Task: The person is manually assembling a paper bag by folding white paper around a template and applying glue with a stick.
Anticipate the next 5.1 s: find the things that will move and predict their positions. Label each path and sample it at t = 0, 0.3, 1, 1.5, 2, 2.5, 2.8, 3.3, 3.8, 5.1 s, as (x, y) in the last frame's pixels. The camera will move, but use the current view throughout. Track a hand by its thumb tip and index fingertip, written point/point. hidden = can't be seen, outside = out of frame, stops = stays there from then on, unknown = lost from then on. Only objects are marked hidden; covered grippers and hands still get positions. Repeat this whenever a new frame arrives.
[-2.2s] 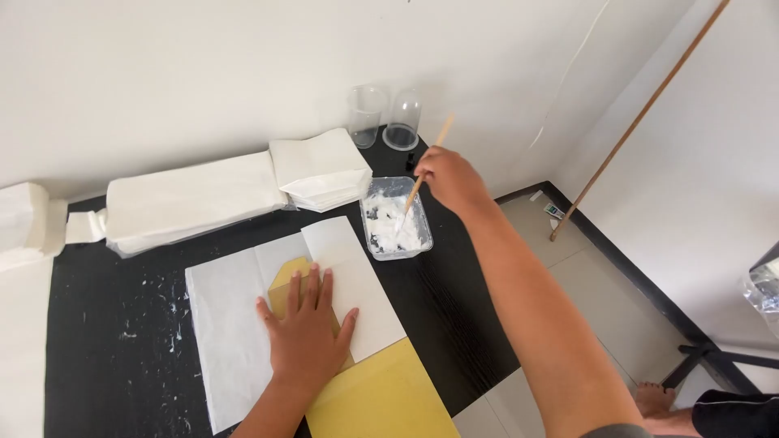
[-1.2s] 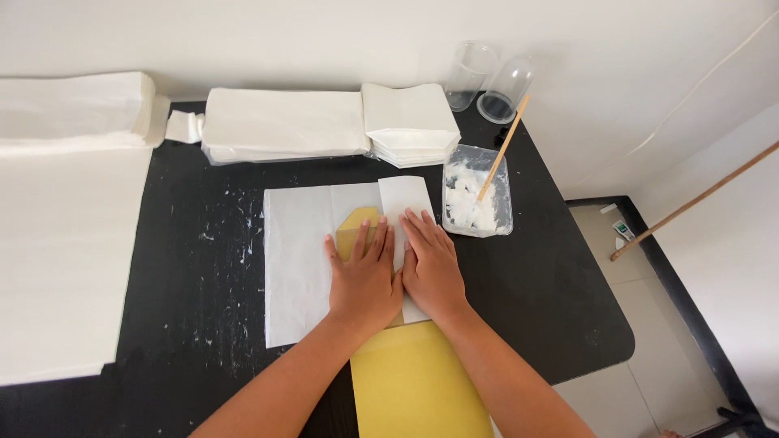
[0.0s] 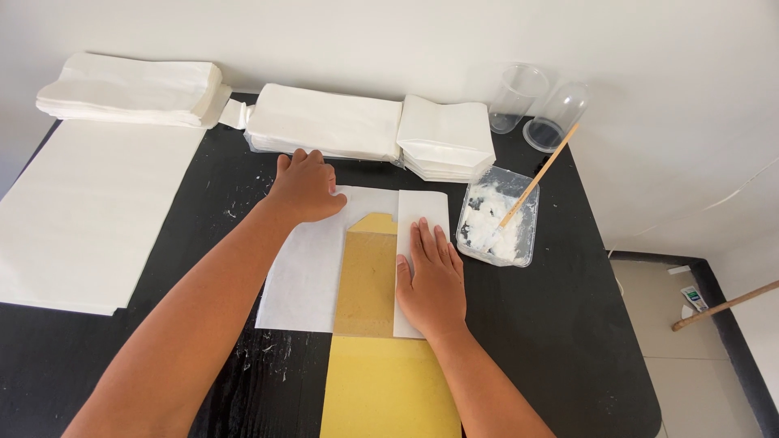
white paper bag sheet: (353, 258) (354, 257) (350, 256) (345, 256) (346, 260) (356, 262) (385, 260) (392, 261) (393, 259) (401, 264)
left hand: (339, 199)/(331, 192) (340, 198)/(330, 186) (316, 197)/(310, 179) (312, 219)/(289, 177) (301, 295)/(266, 233) (333, 314)/(322, 261) (353, 307)/(352, 271) (359, 308)/(366, 271) (368, 321)/(377, 277) (409, 345)/(410, 296)
right hand: (401, 257)/(413, 228) (401, 258)/(412, 228) (400, 258)/(412, 228) (399, 258)/(410, 228) (398, 258)/(410, 229) (403, 258)/(414, 224) (407, 258)/(414, 226) (410, 259)/(414, 225) (425, 263)/(417, 227) (430, 262)/(419, 227)

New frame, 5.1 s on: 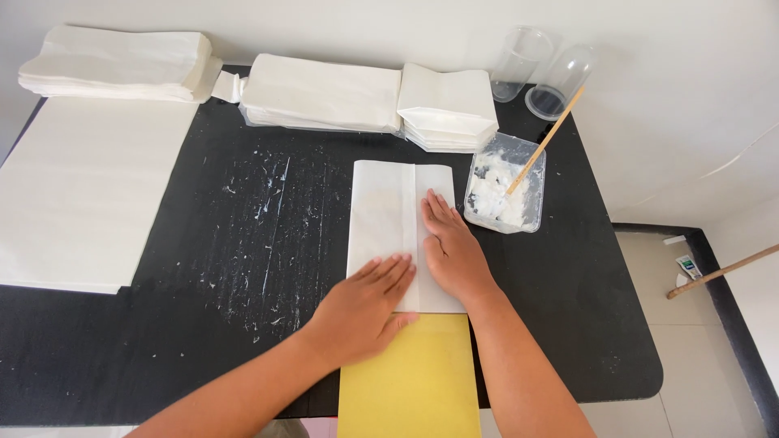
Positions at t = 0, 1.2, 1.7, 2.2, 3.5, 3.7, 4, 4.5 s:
white paper bag sheet: (404, 236) (406, 236) (405, 240) (405, 237) (371, 249) (371, 249) (358, 244) (340, 240)
yellow cardboard template: (408, 366) (408, 366) (408, 366) (408, 366) (408, 366) (408, 366) (368, 389) (349, 389)
left hand: (415, 315)/(414, 267) (421, 332)/(427, 282) (418, 211)/(413, 180) (416, 324)/(426, 280) outside/(324, 387) outside/(312, 422) outside/(308, 428) (290, 429)/(285, 384)
right hand: (433, 234)/(421, 200) (443, 233)/(423, 199) (443, 238)/(425, 201) (444, 241)/(425, 202) (430, 351)/(421, 305) outside/(453, 387) outside/(436, 388) outside/(418, 381)

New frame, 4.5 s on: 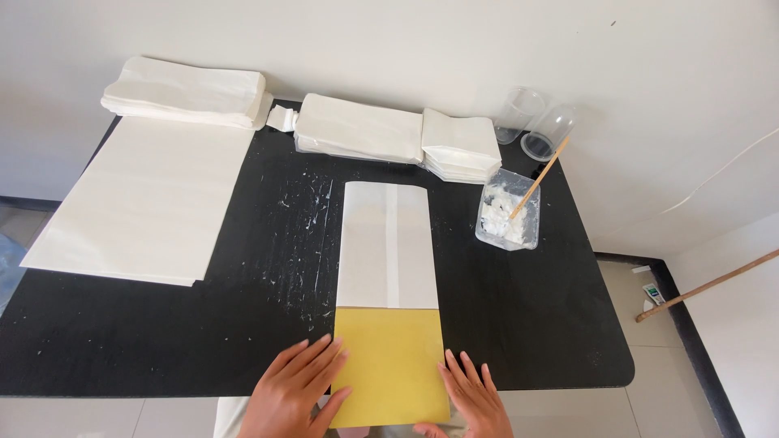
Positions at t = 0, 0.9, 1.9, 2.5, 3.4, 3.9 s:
left hand: (350, 389)/(347, 354) (401, 279)/(395, 245) (408, 218)/(400, 191) (399, 293)/(406, 259) (399, 271)/(402, 237) (397, 293)/(401, 254)
right hand: (416, 428)/(441, 363) (404, 347)/(421, 302) (410, 345)/(422, 301) stops

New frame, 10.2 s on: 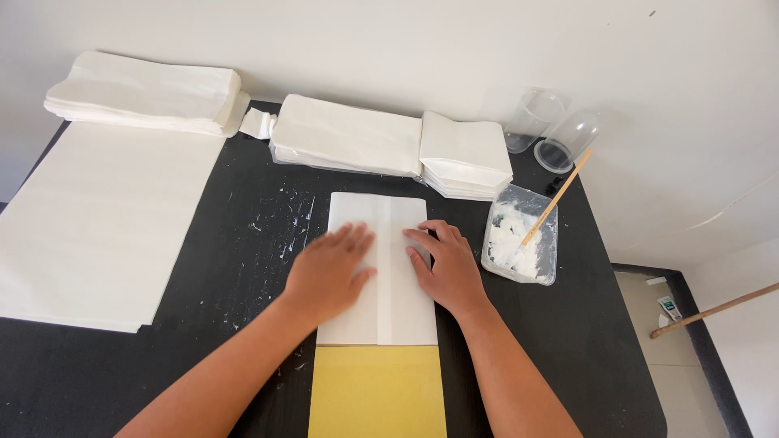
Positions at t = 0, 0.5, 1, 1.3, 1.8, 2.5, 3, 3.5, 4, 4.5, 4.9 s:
white paper bag sheet: (377, 268) (377, 267) (377, 266) (377, 266) (377, 268) (378, 268) (377, 272) (379, 275) (381, 277) (373, 288) (370, 284)
left hand: (369, 273)/(370, 240) (355, 245)/(361, 236) (336, 248)/(333, 241) (345, 251)/(343, 228) (354, 246)/(345, 225) (355, 247)/(348, 223) (354, 242)/(361, 222) (360, 252)/(372, 233) (384, 262)/(382, 226) (388, 264)/(376, 232) (411, 248)/(388, 224)

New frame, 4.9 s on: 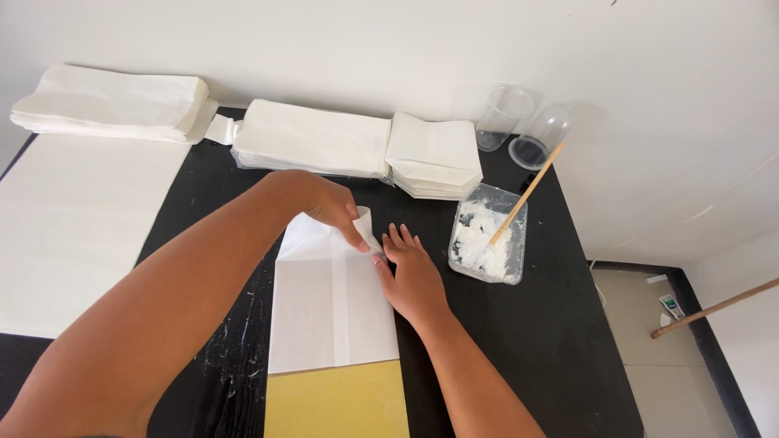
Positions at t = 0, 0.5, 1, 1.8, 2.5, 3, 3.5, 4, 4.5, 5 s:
white paper bag sheet: (331, 287) (332, 287) (334, 290) (331, 294) (343, 282) (346, 279) (347, 280) (343, 286) stops
left hand: (368, 249)/(351, 226) (383, 229)/(363, 207) (375, 226)/(358, 229) (372, 236)/(356, 230) (366, 182)/(355, 176) (320, 263)/(323, 237) (314, 250)/(317, 227) (317, 258)/(327, 242) (324, 267)/(330, 238) (340, 260)/(338, 247)
right hand: (374, 258)/(381, 237) (374, 256)/(384, 235) (375, 257)/(382, 235) (370, 256)/(376, 239) (378, 251)/(395, 229) (375, 249)/(378, 234) (362, 246)/(378, 232) (368, 256)/(362, 238) (369, 263)/(362, 236) (386, 260)/(370, 239)

